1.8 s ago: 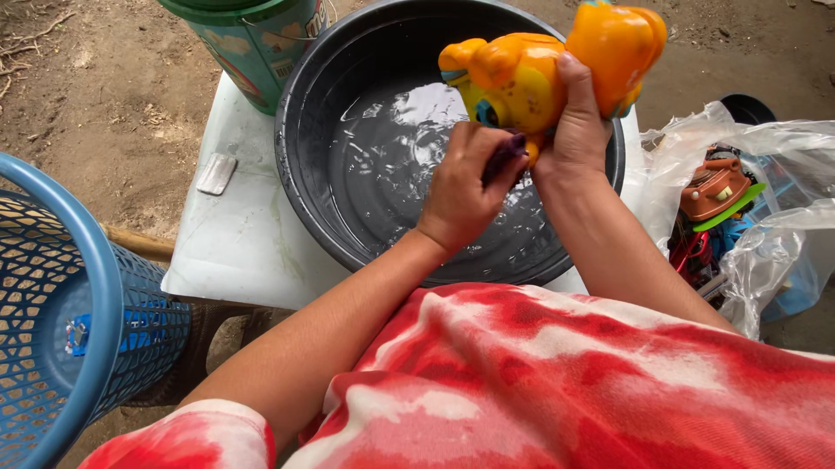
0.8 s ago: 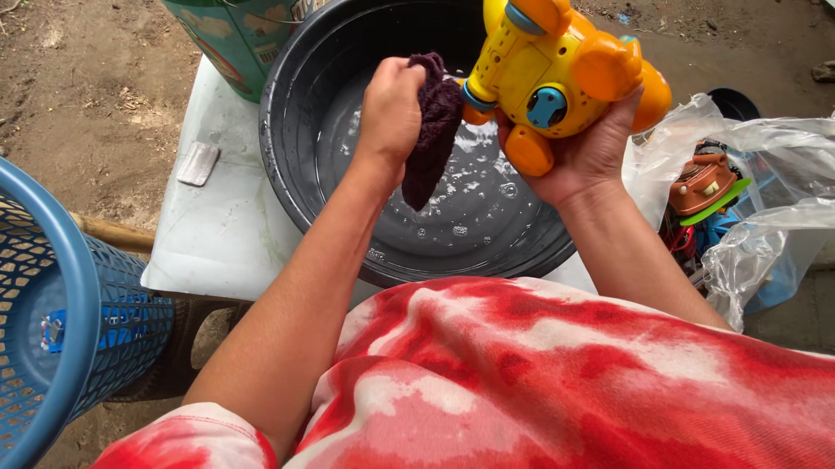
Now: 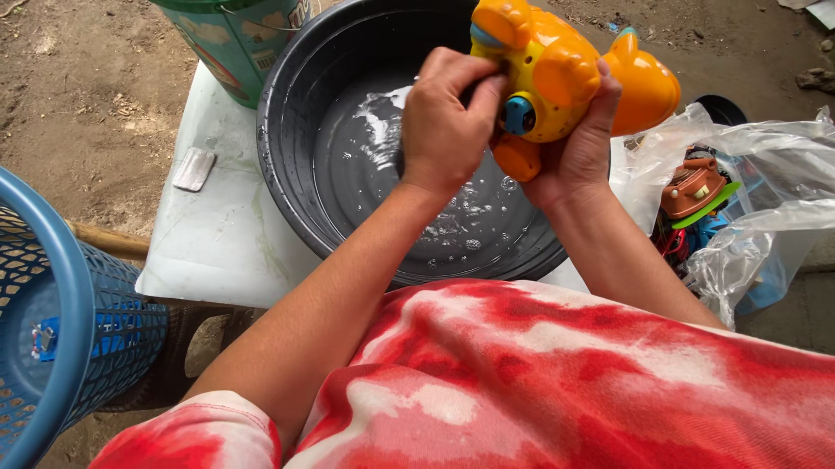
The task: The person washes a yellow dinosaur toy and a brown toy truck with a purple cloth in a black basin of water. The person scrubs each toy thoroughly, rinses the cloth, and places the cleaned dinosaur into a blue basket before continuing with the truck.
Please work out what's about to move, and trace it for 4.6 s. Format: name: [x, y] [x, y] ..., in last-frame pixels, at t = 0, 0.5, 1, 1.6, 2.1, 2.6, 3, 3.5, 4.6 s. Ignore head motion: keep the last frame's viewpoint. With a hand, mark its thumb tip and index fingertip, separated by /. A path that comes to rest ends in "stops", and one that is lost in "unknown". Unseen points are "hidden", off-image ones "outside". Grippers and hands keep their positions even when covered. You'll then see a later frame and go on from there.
yellow-orange dinosaur toy: [555, 78] [553, 88] [554, 84] [542, 70] [583, 58] [553, 69] [544, 82] [535, 90] [520, 98]
purple cloth: [402, 159] [501, 73] [512, 106] [491, 92] [444, 134] [416, 122] [444, 64] [385, 159] [416, 170]
left hand: [497, 73]/[497, 66] [500, 78]/[501, 64] [508, 105]/[510, 97] [496, 86]/[496, 84] [449, 126]/[448, 121] [415, 34]/[410, 40] [477, 41]/[473, 47] [499, 76]/[493, 75] [453, 67]/[453, 74]
right hand: [619, 67]/[539, 52] [599, 76]/[537, 59] [603, 71]/[541, 53] [625, 63]/[535, 43] [675, 62]/[567, 41] [638, 79]/[531, 59] [611, 86]/[530, 62] [608, 95]/[516, 73] [589, 95]/[486, 117]

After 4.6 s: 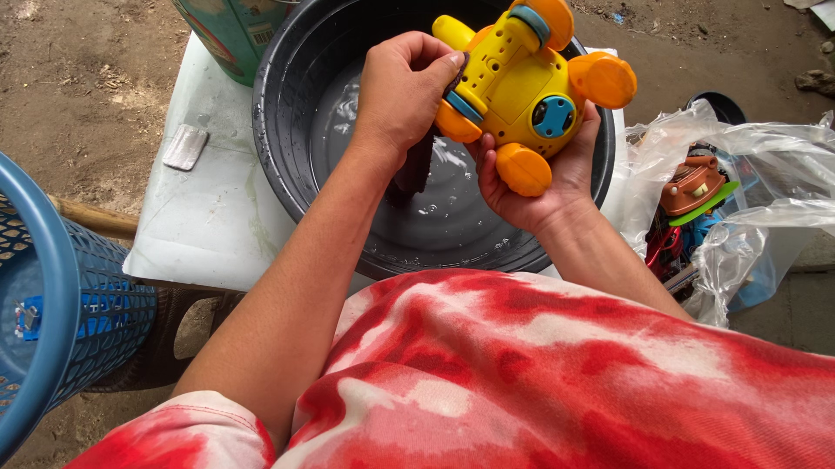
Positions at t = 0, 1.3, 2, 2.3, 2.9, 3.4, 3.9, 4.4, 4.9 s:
yellow-orange dinosaur toy: [524, 91] [532, 88] [530, 88] [548, 78] [549, 103] [515, 117] [461, 112] [438, 138] [464, 129]
purple cloth: [416, 163] [427, 153] [430, 135] [441, 138] [431, 159] [403, 171] [400, 195] stops
left hand: [458, 57]/[457, 64] [463, 76]/[465, 80] [423, 61]/[438, 63] [430, 77]/[447, 78] [455, 62]/[455, 66] [403, 61]/[414, 84] [387, 74]/[414, 74] [370, 92]/[392, 89] [403, 110]/[404, 85]
right hand: [594, 91]/[489, 110] [607, 90]/[502, 103] [601, 94]/[496, 104] [619, 89]/[508, 92] [622, 109]/[537, 77] [514, 184]/[515, 124] [511, 170]/[528, 97] [575, 132]/[526, 80] [467, 168]/[477, 125]

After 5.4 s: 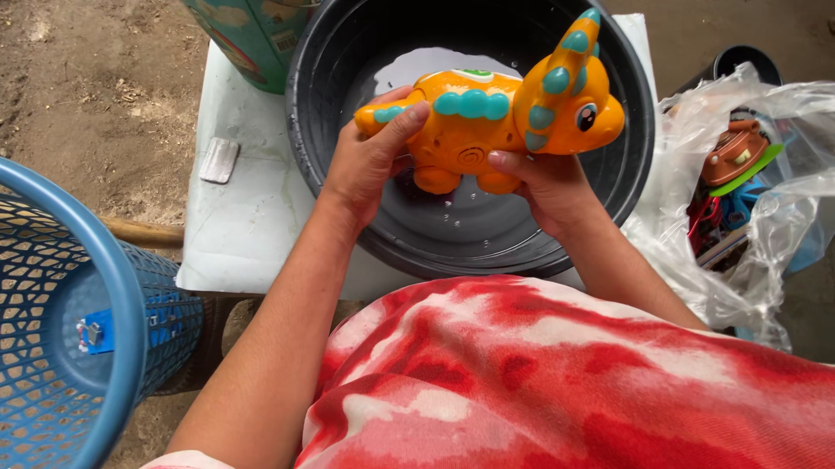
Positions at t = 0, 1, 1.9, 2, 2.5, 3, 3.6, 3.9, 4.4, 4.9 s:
yellow-orange dinosaur toy: [488, 124] [467, 101] [431, 118] [420, 116] [313, 123] [78, 196] outside outside [18, 347] [29, 362]
small blue toy truck: [104, 331] [104, 331] [104, 331] [104, 331] [104, 331] [104, 331] [104, 331] [104, 331] [104, 331] [43, 344]
left hand: [418, 110]/[417, 89] [361, 120]/[369, 104] [317, 175]/[348, 149] [301, 181]/[335, 150] [151, 226]/[201, 160] outside outside outside [22, 392]/outside [49, 375]/[65, 369]
right hand: [495, 159]/[505, 110] [487, 121]/[478, 98] [461, 131]/[445, 119] [450, 133]/[436, 118] [339, 141]/[326, 117] [94, 214]/[85, 183] outside outside [2, 349]/[20, 331] [25, 362]/[42, 332]

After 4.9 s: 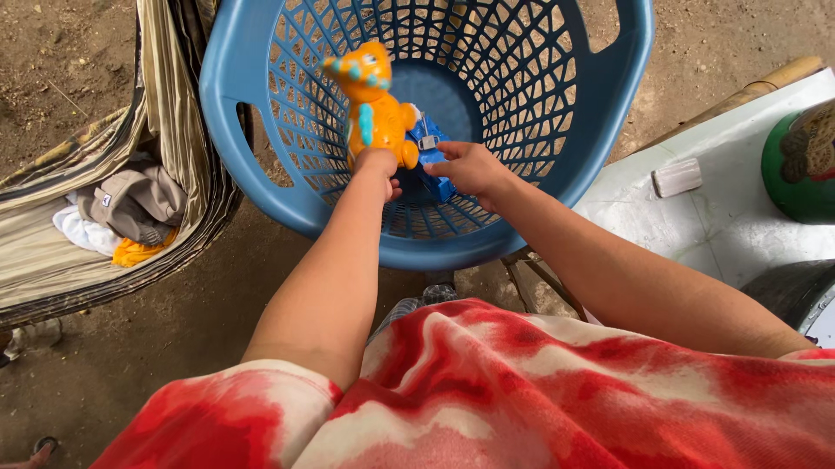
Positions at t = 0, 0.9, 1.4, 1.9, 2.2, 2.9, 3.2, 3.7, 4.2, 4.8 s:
yellow-orange dinosaur toy: [374, 120] [420, 140] stops
small blue toy truck: [431, 156] [479, 158] stops
left hand: [384, 156]/[387, 159] [467, 134]/[460, 141] [690, 162]/[674, 166] outside outside outside outside outside outside outside
right hand: [428, 169]/[441, 149] [469, 171]/[470, 144] [698, 204]/[730, 161] outside outside outside outside outside outside outside

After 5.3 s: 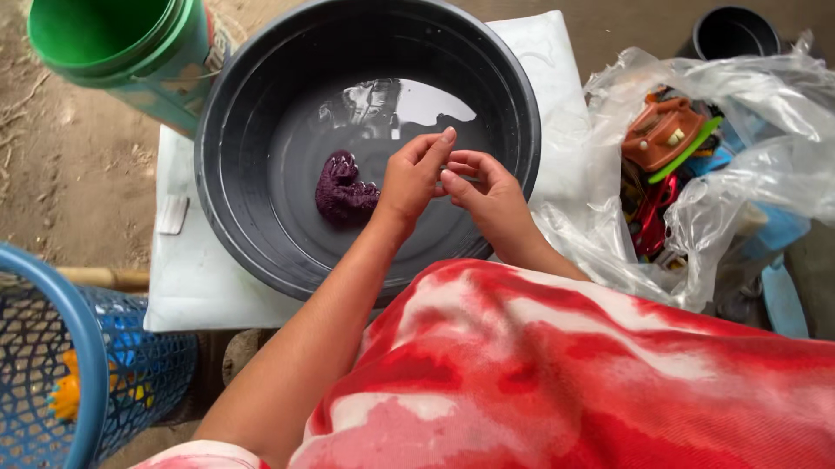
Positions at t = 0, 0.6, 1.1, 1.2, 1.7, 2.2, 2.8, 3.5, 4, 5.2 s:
brown toy truck with green base: [668, 133] [668, 133] [668, 133] [658, 109] [655, 118] [693, 145] [748, 153] [740, 139] [731, 150] [664, 137]
left hand: [448, 134]/[456, 144] [541, 106]/[539, 103] [643, 102]/[633, 103] [644, 106]/[634, 109] [643, 121]/[628, 123] [624, 119]/[599, 126] [705, 158]/[682, 160] [725, 217]/[714, 213] [654, 216]/[639, 199] [613, 111]/[613, 120]
right hand: [452, 174]/[449, 158] [573, 114]/[582, 104] [635, 109]/[663, 127] [638, 109]/[680, 132] [636, 128]/[656, 135] [717, 169]/[733, 170] [812, 203]/[773, 180] [782, 192]/[742, 172] [780, 193]/[740, 176] [700, 205]/[706, 163]

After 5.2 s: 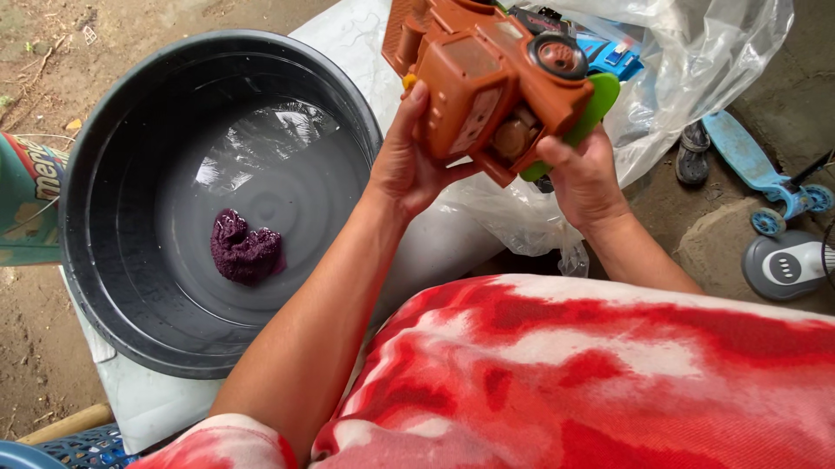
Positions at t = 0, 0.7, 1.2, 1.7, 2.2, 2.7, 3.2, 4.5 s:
brown toy truck with green base: [489, 85] [486, 88] [495, 92] [518, 93] [558, 82] [556, 35] outside [285, 130]
left hand: [414, 91]/[446, 81] [473, 146]/[451, 91] [436, 24]/[434, 72] [435, 67]/[436, 93] [458, 28]/[433, 73] [432, 19]/[435, 50] [474, 47]/[483, 67] [167, 221]/[262, 184]
right hand: [548, 144]/[550, 85] [525, 86]/[515, 68] [533, 43]/[487, 66] [571, 37]/[514, 62] [611, 1]/[533, 37] outside outside [286, 131]/[257, 181]

